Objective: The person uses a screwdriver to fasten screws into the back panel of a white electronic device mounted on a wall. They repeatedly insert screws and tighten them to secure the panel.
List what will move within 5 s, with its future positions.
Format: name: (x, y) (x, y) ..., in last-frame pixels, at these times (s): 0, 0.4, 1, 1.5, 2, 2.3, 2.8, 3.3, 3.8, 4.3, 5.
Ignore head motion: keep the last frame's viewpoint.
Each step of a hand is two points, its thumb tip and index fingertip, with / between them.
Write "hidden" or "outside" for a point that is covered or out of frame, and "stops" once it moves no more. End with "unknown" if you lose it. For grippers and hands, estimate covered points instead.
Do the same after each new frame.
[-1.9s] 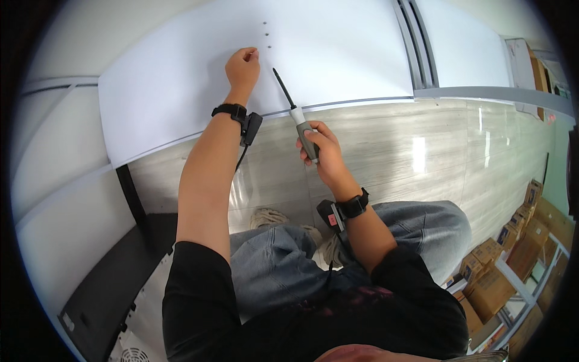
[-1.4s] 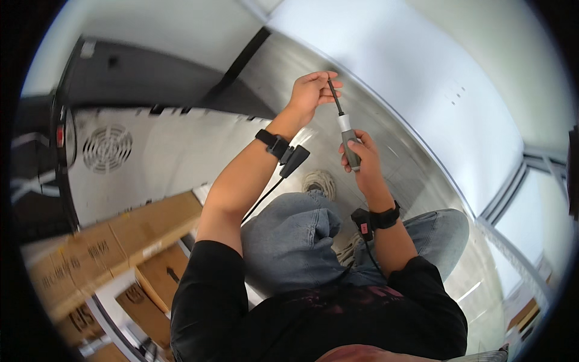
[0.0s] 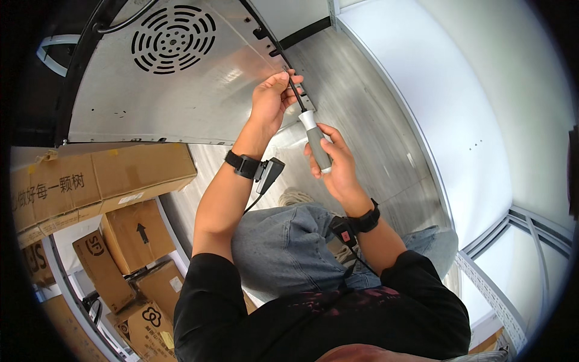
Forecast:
screwdriver with gray and white handle: (308, 120) (308, 117) (301, 119) (299, 121) (299, 122) (301, 122) (302, 122) (300, 123) (304, 121) (312, 128) (396, 165)
left hand: (285, 74)/(294, 72) (284, 73)/(293, 73) (286, 77)/(291, 76) (286, 77)/(290, 75) (286, 79)/(290, 76) (287, 79)/(289, 78) (289, 78)/(291, 78) (286, 77)/(290, 77) (276, 75)/(286, 75) (284, 75)/(292, 78) (412, 113)/(413, 115)
right hand: (325, 139)/(314, 128) (327, 136)/(317, 125) (312, 143)/(303, 131) (314, 141)/(302, 132) (310, 141)/(300, 135) (299, 148)/(305, 132) (301, 150)/(305, 132) (304, 150)/(304, 134) (305, 148)/(312, 131) (312, 154)/(318, 138) (390, 179)/(393, 170)

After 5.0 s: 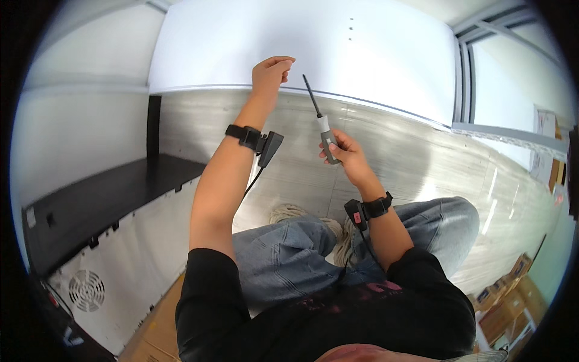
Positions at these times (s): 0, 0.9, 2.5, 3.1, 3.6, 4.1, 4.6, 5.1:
screwdriver with gray and white handle: (323, 124) (343, 125) (225, 181) (213, 185) (221, 179) stops
small metal screw: hidden (329, 46) (384, 24) stops
left hand: (290, 62)/(293, 61) (328, 47)/(329, 43) (179, 170)/(185, 157) (174, 173)/(179, 160) (180, 167)/(186, 154) (182, 166)/(185, 161) stops
right hand: (330, 144)/(325, 130) (343, 143)/(342, 132) (236, 185)/(235, 181) (227, 184)/(229, 187) (237, 176)/(237, 183) (235, 198)/(234, 180) (240, 192)/(238, 180) (238, 193)/(238, 183)

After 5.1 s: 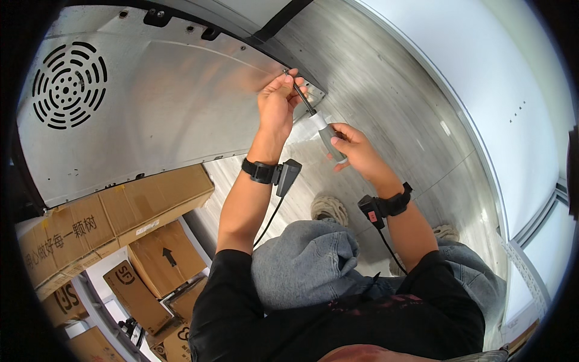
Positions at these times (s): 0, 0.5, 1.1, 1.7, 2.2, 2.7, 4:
screwdriver with gray and white handle: (318, 120) (320, 120) (323, 120) (349, 123) (422, 133) (455, 166) (451, 157)
small metal screw: (285, 71) (285, 71) (287, 72) (325, 78) (444, 87) (486, 107) (486, 107)
left hand: (292, 75)/(296, 72) (295, 78)/(299, 73) (289, 74)/(297, 72) (317, 70)/(324, 68) (427, 71)/(427, 74) (470, 98)/(469, 96) (465, 95)/(461, 92)
right hand: (327, 141)/(327, 133) (329, 144)/(327, 130) (328, 146)/(332, 128) (353, 144)/(354, 133) (419, 149)/(420, 140) (445, 173)/(448, 168) (441, 166)/(444, 161)

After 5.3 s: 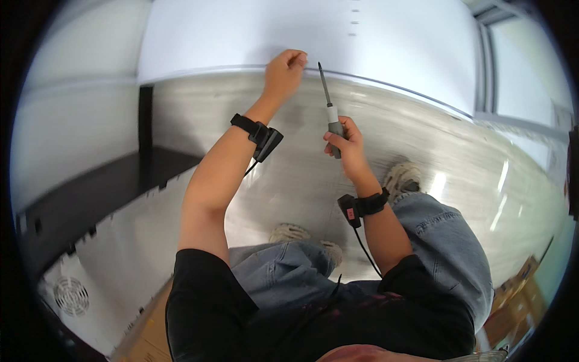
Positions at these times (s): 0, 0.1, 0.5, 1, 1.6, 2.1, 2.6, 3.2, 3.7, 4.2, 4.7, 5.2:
screwdriver with gray and white handle: (332, 114) (305, 122) (246, 176) (228, 178) (230, 176) (227, 176) (233, 173) (236, 172) (239, 171) (242, 170) stops
small metal screw: hidden hidden (192, 164) (192, 164) (192, 164) (192, 164) (194, 161) (197, 160) (198, 159) (202, 157) stops
left hand: (304, 56)/(305, 56) (274, 78)/(282, 78) (215, 160)/(221, 156) (201, 165)/(205, 160) (203, 161)/(207, 158) (201, 161)/(205, 159) (203, 159)/(205, 158) (205, 157)/(206, 158) (207, 157)/(207, 157) (210, 155)/(210, 154) stops
right hand: (326, 134)/(329, 123) (304, 144)/(306, 131) (258, 188)/(257, 176) (240, 183)/(242, 180) (245, 175)/(243, 181) (245, 174)/(242, 182) (244, 184)/(243, 169) (247, 186)/(245, 167) (251, 185)/(249, 165) (254, 189)/(255, 171) (255, 190)/(256, 178) (255, 188)/(256, 176)

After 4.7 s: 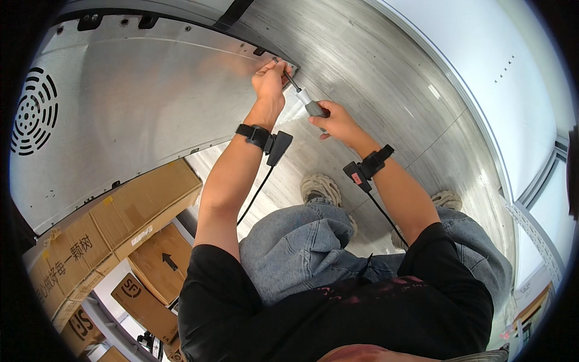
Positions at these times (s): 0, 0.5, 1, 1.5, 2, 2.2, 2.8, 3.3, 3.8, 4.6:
screwdriver with gray and white handle: (304, 96) (306, 97) (307, 97) (309, 97) (311, 96) (312, 96) (312, 96) (317, 95) stops
right hand: (310, 119)/(312, 110) (313, 117)/(314, 107) (316, 116)/(315, 106) (318, 117)/(318, 104) (320, 114)/(319, 101) (319, 117)/(320, 101) (319, 116)/(321, 105) (322, 117)/(328, 102) (322, 119)/(328, 103) (327, 111)/(326, 103)

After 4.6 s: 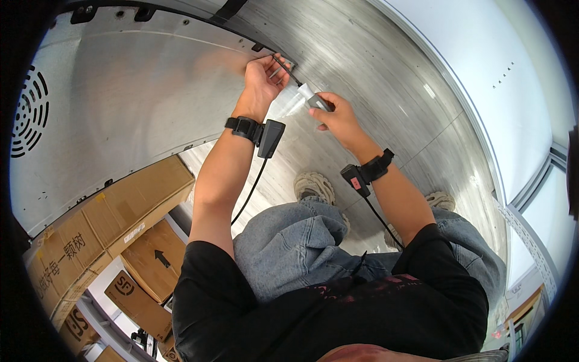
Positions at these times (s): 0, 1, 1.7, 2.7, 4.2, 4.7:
right hand: (314, 105)/(315, 97) (317, 104)/(314, 97) (316, 110)/(315, 96) (328, 100)/(322, 91) (321, 105)/(323, 98) (320, 107)/(325, 94)

